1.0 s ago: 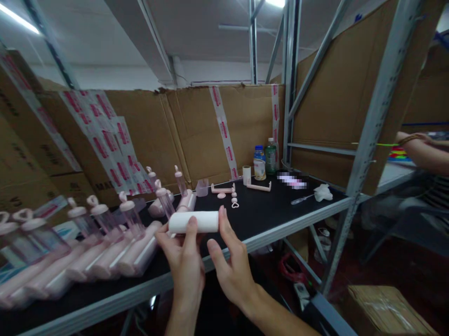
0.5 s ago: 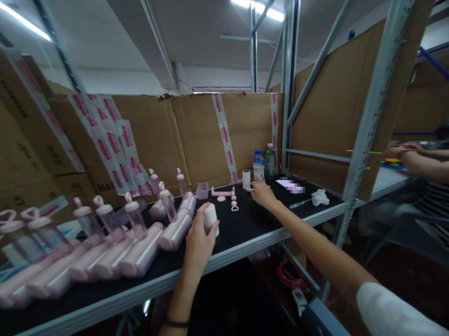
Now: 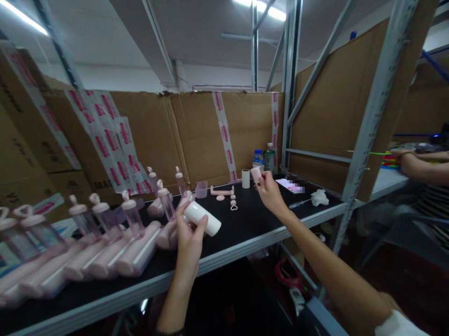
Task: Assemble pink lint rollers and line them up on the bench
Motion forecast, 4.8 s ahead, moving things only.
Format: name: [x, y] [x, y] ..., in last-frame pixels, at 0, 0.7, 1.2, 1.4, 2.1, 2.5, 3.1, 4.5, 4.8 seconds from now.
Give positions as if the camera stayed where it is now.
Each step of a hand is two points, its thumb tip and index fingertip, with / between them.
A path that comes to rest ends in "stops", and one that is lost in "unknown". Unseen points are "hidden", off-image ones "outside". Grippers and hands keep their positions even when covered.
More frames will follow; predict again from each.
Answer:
white adhesive roll: [203, 218] [216, 231] [220, 229] [221, 232] [227, 260] [228, 260] [196, 260] [184, 268] [182, 268]
pink roller housing: [257, 175] [235, 226] [235, 226] [234, 227] [240, 258] [240, 257] [208, 253] [191, 261] [188, 262]
left hand: [208, 216]/[192, 203] [209, 212]/[211, 218] [214, 210]/[213, 210] [217, 212]/[214, 212] [225, 236]/[221, 230] [229, 239]/[221, 228] [196, 238]/[202, 236] [181, 244]/[193, 239] [181, 243]/[193, 239]
right hand: [260, 179]/[256, 179] [233, 205]/[230, 220] [232, 205]/[227, 220] [229, 208]/[225, 219] [236, 220]/[232, 238] [235, 220]/[234, 240] [238, 202]/[235, 200] [226, 189]/[227, 183] [212, 172]/[211, 168]

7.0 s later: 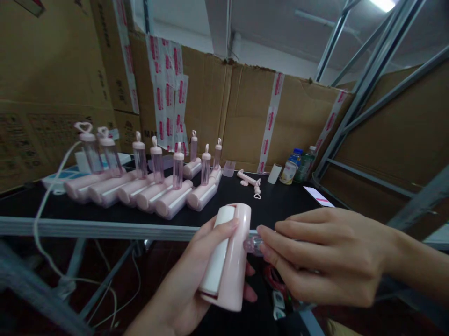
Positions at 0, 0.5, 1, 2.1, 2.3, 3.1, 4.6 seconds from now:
white adhesive roll: [218, 250] [223, 250] [248, 272] [211, 240] [206, 236] [180, 260] [213, 251]
pink roller housing: [236, 257] [241, 252] [265, 271] [224, 290] [213, 228] [193, 241] [216, 231]
clear pink handle tube: [264, 247] [270, 244] [285, 253] [232, 221] [240, 225] [240, 240] [188, 206]
pink heart-loop cap: [257, 194] [257, 194] [257, 194] [262, 194] [261, 204] [257, 232] [175, 180]
translucent roller cover: [229, 169] [229, 169] [229, 169] [229, 169] [229, 169] [229, 169] [253, 196]
left hand: [242, 221]/[241, 220] [243, 221]/[237, 216] [251, 238]/[239, 199] [240, 220]/[240, 231] [248, 228]/[249, 231] [251, 244]/[251, 247] [198, 195]/[197, 196]
right hand: [277, 281]/[273, 267] [268, 264]/[270, 259] [281, 266]/[294, 261] [264, 186]/[262, 194] [266, 190]/[261, 200] [254, 223]/[250, 230] [254, 201]/[263, 204]

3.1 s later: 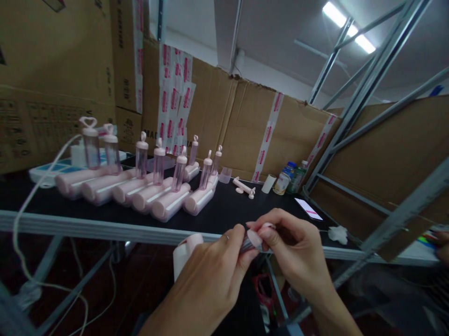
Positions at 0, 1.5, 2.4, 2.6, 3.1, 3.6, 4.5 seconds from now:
white adhesive roll: [180, 262] [212, 254] [216, 237] [230, 249] [235, 248] [234, 247] [228, 268]
pink roller housing: [194, 245] [215, 235] [201, 230] [216, 242] [221, 243] [220, 241] [231, 252]
clear pink handle tube: [239, 245] [191, 210] [174, 211] [185, 228] [190, 229] [187, 226] [225, 230]
pink heart-loop cap: [257, 238] [181, 184] [162, 208] [157, 214] [159, 216] [155, 213] [230, 207]
translucent roller cover: [225, 175] [249, 204] [275, 235] [247, 254] [252, 253] [252, 252] [231, 275]
left hand: [251, 249]/[250, 253] [206, 199]/[201, 200] [192, 194]/[188, 200] [201, 209]/[195, 215] [204, 214]/[196, 219] [202, 212]/[193, 217] [241, 225]/[238, 220]
right hand: [257, 229]/[252, 235] [250, 209]/[259, 213] [290, 217]/[284, 210] [263, 227]/[256, 217] [266, 228]/[257, 220] [267, 229]/[260, 220] [241, 267]/[236, 233]

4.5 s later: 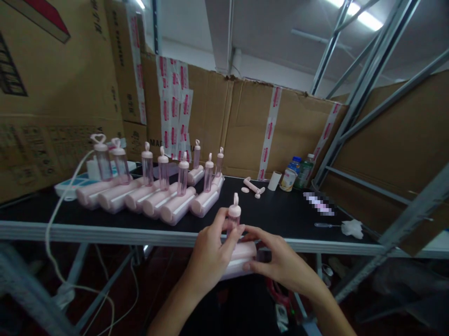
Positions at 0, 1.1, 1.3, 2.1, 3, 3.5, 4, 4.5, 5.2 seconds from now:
white adhesive roll: [237, 267] [236, 198] stops
pink roller housing: [240, 251] [239, 192] stops
clear pink handle tube: [233, 230] [243, 178] stops
pink heart-loop cap: [235, 207] [247, 163] stops
translucent roller cover: [240, 273] [234, 201] stops
white adhesive roll: [274, 181] [274, 181] [274, 181] [274, 181] [274, 181] [272, 175] [235, 227] [225, 220] [235, 227]
round pink end plug: [245, 189] [245, 189] [245, 189] [245, 189] [245, 189] [245, 189] hidden hidden [241, 207]
left hand: [243, 225]/[240, 220] [156, 207]/[155, 202] [144, 206]/[145, 203] [130, 200]/[132, 199] [239, 221]/[235, 218] [234, 219]/[233, 218] [252, 226]/[239, 204] [239, 220]/[227, 201] [254, 228]/[244, 209]
right hand: [247, 265]/[240, 232] [215, 125]/[212, 127] [178, 145]/[175, 146] unknown

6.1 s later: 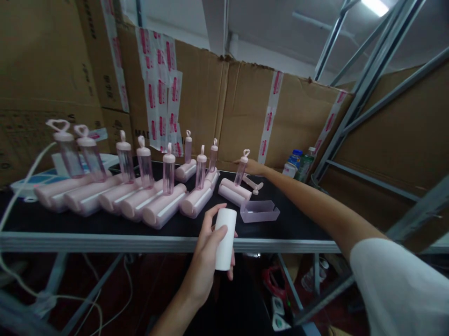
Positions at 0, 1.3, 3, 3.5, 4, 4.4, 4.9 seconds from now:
white adhesive roll: [224, 239] [220, 224] [198, 244] [223, 254] [240, 261] [253, 271] [261, 280]
pink roller housing: [252, 183] [252, 183] hidden [265, 247] [252, 252] [263, 263] [265, 268]
left hand: [228, 223]/[222, 206] [217, 215]/[207, 204] [200, 219]/[198, 219] [219, 228]/[217, 227] [243, 235]/[233, 230] [260, 247]/[245, 228] [271, 259]/[258, 231]

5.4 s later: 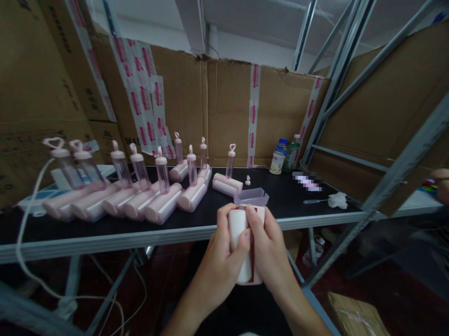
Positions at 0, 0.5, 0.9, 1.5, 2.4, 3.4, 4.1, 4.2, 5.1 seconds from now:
white adhesive roll: [241, 245] [222, 229] [207, 230] [204, 231] [225, 236] [223, 240] [222, 237] stops
pink roller housing: [257, 245] [237, 227] [219, 227] [218, 226] [241, 238] [237, 243] [235, 239] stops
clear pink handle tube: hidden hidden hidden [257, 158] [269, 238] [263, 241] [260, 238] [259, 237] [277, 240]
left hand: [249, 230]/[242, 209] [227, 211]/[224, 199] [212, 209]/[220, 212] [207, 206]/[216, 208] [249, 222]/[232, 214] [247, 222]/[236, 219] [242, 223]/[233, 216] [243, 223]/[233, 215] [233, 211]/[231, 212]
right hand: [248, 208]/[244, 219] [261, 175]/[258, 173] [250, 156]/[252, 151] [252, 161]/[255, 161] [258, 248]/[255, 238] [260, 250]/[253, 244] [257, 243]/[247, 242] [255, 243]/[248, 241] [268, 249]/[261, 236]

